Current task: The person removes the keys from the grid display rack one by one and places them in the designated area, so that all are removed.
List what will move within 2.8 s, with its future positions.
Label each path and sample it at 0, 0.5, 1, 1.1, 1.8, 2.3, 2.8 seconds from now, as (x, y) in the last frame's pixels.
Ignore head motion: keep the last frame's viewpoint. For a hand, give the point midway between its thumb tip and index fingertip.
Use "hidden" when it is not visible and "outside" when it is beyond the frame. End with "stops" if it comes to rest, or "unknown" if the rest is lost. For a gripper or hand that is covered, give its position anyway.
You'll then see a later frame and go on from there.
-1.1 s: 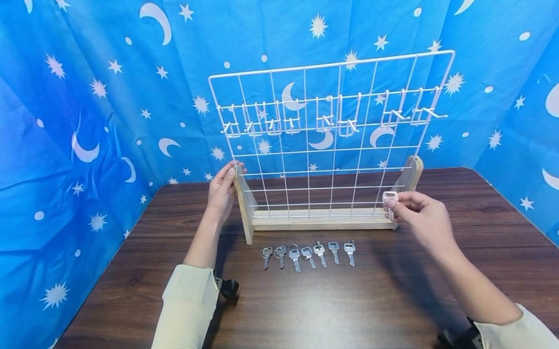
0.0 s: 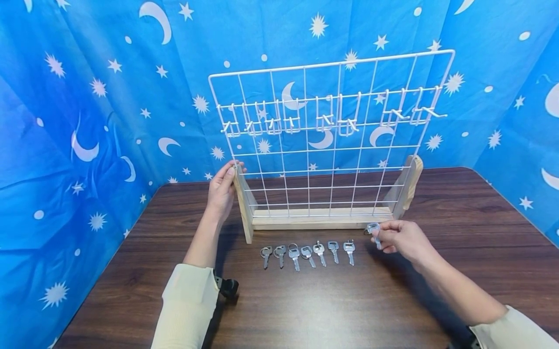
silver key with ring: (375, 234) (367, 247) stops
right hand: (376, 233) (370, 246) (372, 252) (373, 253) (374, 254) (375, 250) (385, 214)

